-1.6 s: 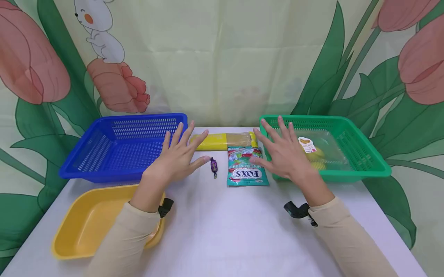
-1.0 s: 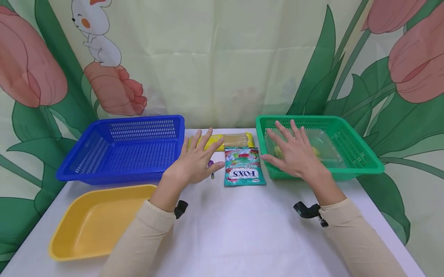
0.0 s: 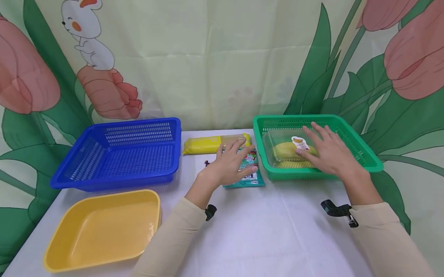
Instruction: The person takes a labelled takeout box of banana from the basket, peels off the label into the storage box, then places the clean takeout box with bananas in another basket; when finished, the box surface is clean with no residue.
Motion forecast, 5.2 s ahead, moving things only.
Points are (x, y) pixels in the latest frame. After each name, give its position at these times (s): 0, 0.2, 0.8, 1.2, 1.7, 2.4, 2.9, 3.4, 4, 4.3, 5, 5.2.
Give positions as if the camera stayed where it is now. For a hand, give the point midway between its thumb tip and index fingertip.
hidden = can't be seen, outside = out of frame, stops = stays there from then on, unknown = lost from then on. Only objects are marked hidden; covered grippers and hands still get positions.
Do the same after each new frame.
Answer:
clear plastic takeout box of bananas: (300, 148) (300, 148) (300, 148) (300, 148) (299, 149) (310, 140) (301, 136) (268, 147) (231, 177) (221, 196) (218, 215) (216, 215)
white label sticker with banana picture: (300, 144) (300, 144) (300, 144) (300, 144) (299, 143) (309, 133) (304, 127) (271, 138) (232, 168) (222, 186) (219, 205) (217, 206)
left hand: (259, 157) (264, 158) (273, 158) (274, 161) (272, 163) (269, 161) (259, 149) (238, 152) (204, 184) (193, 201) (194, 223) (189, 224)
right hand: (304, 139) (309, 139) (321, 135) (324, 137) (330, 138) (346, 123) (343, 117) (310, 127) (271, 171) (259, 192) (254, 206) (253, 208)

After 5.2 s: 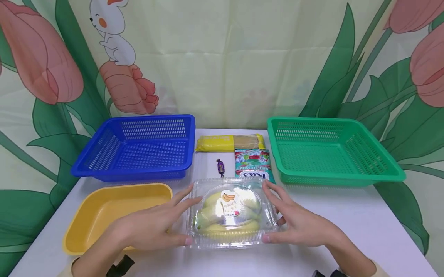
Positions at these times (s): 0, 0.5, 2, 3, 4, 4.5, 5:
white label sticker with banana picture: (230, 203) (230, 196) (231, 197) (230, 198) (231, 196) (230, 196) (222, 181)
left hand: (201, 219) (198, 210) (234, 205) (237, 205) (236, 206) (234, 200) (225, 187)
right hand: (266, 208) (263, 204) (255, 207) stops

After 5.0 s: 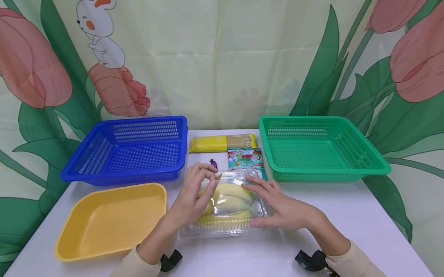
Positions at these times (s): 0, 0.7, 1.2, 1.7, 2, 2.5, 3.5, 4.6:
white label sticker with banana picture: (216, 180) (175, 176) (145, 187) (126, 196) (127, 200) (126, 213) (124, 220) (123, 222)
left hand: (219, 186) (168, 184) (140, 193) (120, 203) (121, 209) (122, 220) (127, 226) (128, 225)

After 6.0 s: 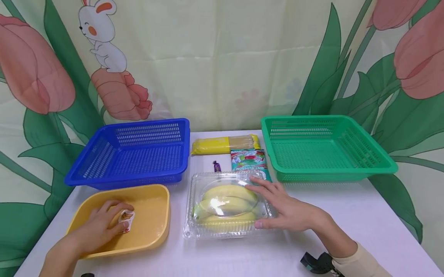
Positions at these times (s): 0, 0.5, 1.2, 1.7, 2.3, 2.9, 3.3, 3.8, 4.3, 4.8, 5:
clear plastic takeout box of bananas: (228, 204) (228, 204) (228, 204) (228, 204) (228, 204) (228, 202) (230, 202) (229, 201) (229, 197) (218, 190) (210, 184)
left hand: (134, 221) (135, 225) (135, 223) (150, 214) (188, 208) (203, 207) (206, 208) (206, 207) (205, 204) (191, 200) (182, 195)
right hand: (253, 205) (253, 206) (253, 205) (253, 205) (252, 205) (255, 202) (258, 202) (258, 203) (259, 198) (252, 192) (245, 187)

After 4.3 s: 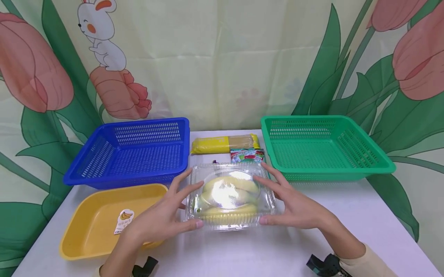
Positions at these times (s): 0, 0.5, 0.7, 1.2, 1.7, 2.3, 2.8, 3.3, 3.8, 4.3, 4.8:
clear plastic takeout box of bananas: (230, 196) (218, 189) (211, 183) (184, 162) (158, 146) (141, 140) (141, 146) (144, 153) stops
left hand: (205, 203) (192, 199) (183, 194) (158, 179) (131, 157) (112, 149) (114, 154) (118, 158) (119, 157) (122, 159) (124, 158)
right hand: (260, 198) (253, 191) (246, 186) (218, 166) (190, 149) (168, 141) (167, 143) (172, 151) stops

